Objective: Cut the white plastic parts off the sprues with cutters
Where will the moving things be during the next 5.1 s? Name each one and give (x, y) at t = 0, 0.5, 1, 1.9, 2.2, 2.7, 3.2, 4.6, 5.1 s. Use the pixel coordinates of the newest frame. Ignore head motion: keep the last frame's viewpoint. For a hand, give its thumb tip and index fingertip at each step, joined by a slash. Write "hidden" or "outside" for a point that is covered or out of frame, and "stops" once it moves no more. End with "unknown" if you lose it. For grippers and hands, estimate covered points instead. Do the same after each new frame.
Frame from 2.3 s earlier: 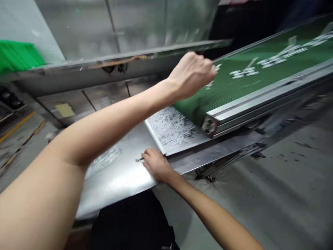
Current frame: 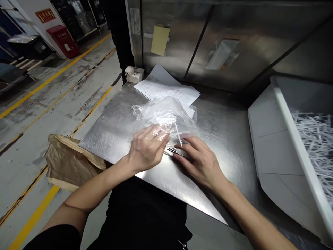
small metal cutters: (174, 151) (176, 154) (193, 152) (188, 146) (187, 145) (186, 145) (186, 145) (184, 146) (187, 144)
white plastic sprue with parts: (176, 133) (170, 143) (175, 149) (181, 151) stops
left hand: (167, 137)/(170, 135) (164, 140)/(166, 140) (167, 148)/(170, 150) (173, 151)/(177, 152) stops
right hand: (176, 153)/(175, 149) (178, 156)/(176, 152) (193, 154)/(190, 151) (190, 149)/(184, 145) (190, 148)/(183, 144) (188, 148)/(182, 145) (188, 147)/(183, 149) (187, 149)/(182, 149) (190, 147)/(185, 149)

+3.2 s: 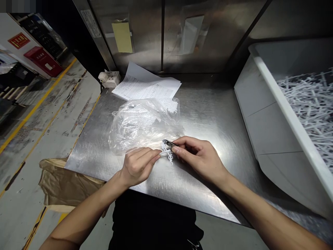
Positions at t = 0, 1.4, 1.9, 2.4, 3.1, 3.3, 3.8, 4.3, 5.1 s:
white plastic sprue with parts: (166, 151) (166, 152) (166, 150) (160, 145) (159, 146) (160, 145) (158, 144) stops
left hand: (158, 155)/(162, 153) (158, 154)/(162, 152) (157, 153)/(161, 151) (150, 148)/(155, 150) (150, 148)/(156, 148) (150, 147)/(155, 144) stops

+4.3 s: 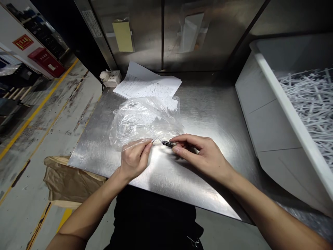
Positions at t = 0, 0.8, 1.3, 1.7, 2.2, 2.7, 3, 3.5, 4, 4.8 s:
small metal cutters: (169, 144) (169, 141) (170, 141) (183, 134) (174, 141) (174, 140) (171, 141) (171, 140) (170, 143) (172, 140)
white plastic sprue with parts: (158, 142) (157, 140) (159, 140) (170, 135) (166, 148) (167, 149) stops
left hand: (150, 144)/(154, 141) (149, 142)/(153, 142) (150, 143)/(155, 142) (168, 141)/(169, 148) (159, 148)/(162, 152) (157, 151)/(163, 153) (159, 153)/(164, 156) (159, 153)/(164, 157) (159, 154)/(163, 160) (159, 152)/(163, 153)
right hand: (171, 146)/(168, 143) (171, 142)/(171, 144) (171, 143)/(169, 142) (185, 138)/(182, 136) (178, 140)/(175, 140) (177, 141)/(175, 140) (175, 140)/(172, 139) (174, 141)/(172, 139) (172, 144)/(169, 143) (173, 142)/(173, 143)

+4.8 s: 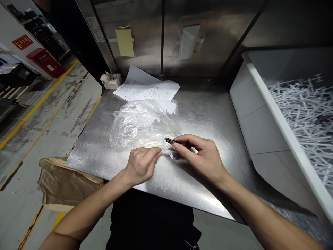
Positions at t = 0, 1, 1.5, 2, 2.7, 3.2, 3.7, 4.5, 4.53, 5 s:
small metal cutters: (171, 142) (169, 146) (168, 141) (171, 139) (172, 144) (171, 145) (171, 143) (171, 148) stops
white plastic sprue with parts: (168, 151) (165, 152) (166, 149) (166, 148) (162, 146) stops
left hand: (158, 153)/(162, 155) (158, 155)/(162, 155) (161, 153)/(164, 150) (158, 151)/(162, 150) (153, 148)/(157, 149) stops
right hand: (171, 143)/(171, 145) (169, 147)/(168, 148) (171, 143)/(171, 147) (173, 140)/(172, 143) (174, 146)/(173, 147) (173, 146)/(172, 149) (173, 144)/(172, 147) (173, 150)/(172, 151) stops

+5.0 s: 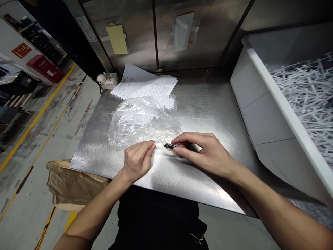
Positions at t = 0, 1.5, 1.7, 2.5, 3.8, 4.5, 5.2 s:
small metal cutters: (171, 146) (173, 137) (170, 143) (170, 142) (168, 146) (168, 148) (167, 149)
white plastic sprue with parts: (160, 144) (108, 165) (61, 176) hidden hidden hidden hidden
left hand: (152, 145)/(157, 145) (107, 171)/(107, 165) (64, 181)/(62, 179) (136, 154)/(136, 155) (137, 149)/(138, 151) (135, 150)/(140, 151) (137, 148)/(139, 153)
right hand: (173, 147)/(173, 147) (175, 139)/(176, 141) (171, 146)/(171, 146) (171, 144)/(172, 143) (170, 149)/(171, 150) (169, 150)/(169, 150) (169, 152)/(169, 152)

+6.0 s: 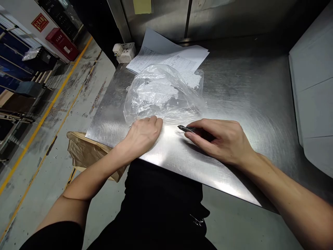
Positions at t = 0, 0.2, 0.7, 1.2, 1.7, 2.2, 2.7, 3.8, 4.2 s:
left hand: (148, 126)/(154, 129) (150, 126)/(153, 131) (151, 128)/(153, 132) (153, 131)/(150, 135) (155, 112)/(159, 106) (162, 129)/(156, 133) (156, 127)/(156, 131) (158, 127)/(158, 131) (158, 125)/(159, 129)

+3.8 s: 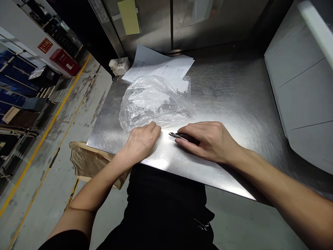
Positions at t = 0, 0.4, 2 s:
left hand: (154, 131)/(154, 135) (153, 129)/(155, 133) (152, 126)/(157, 125)

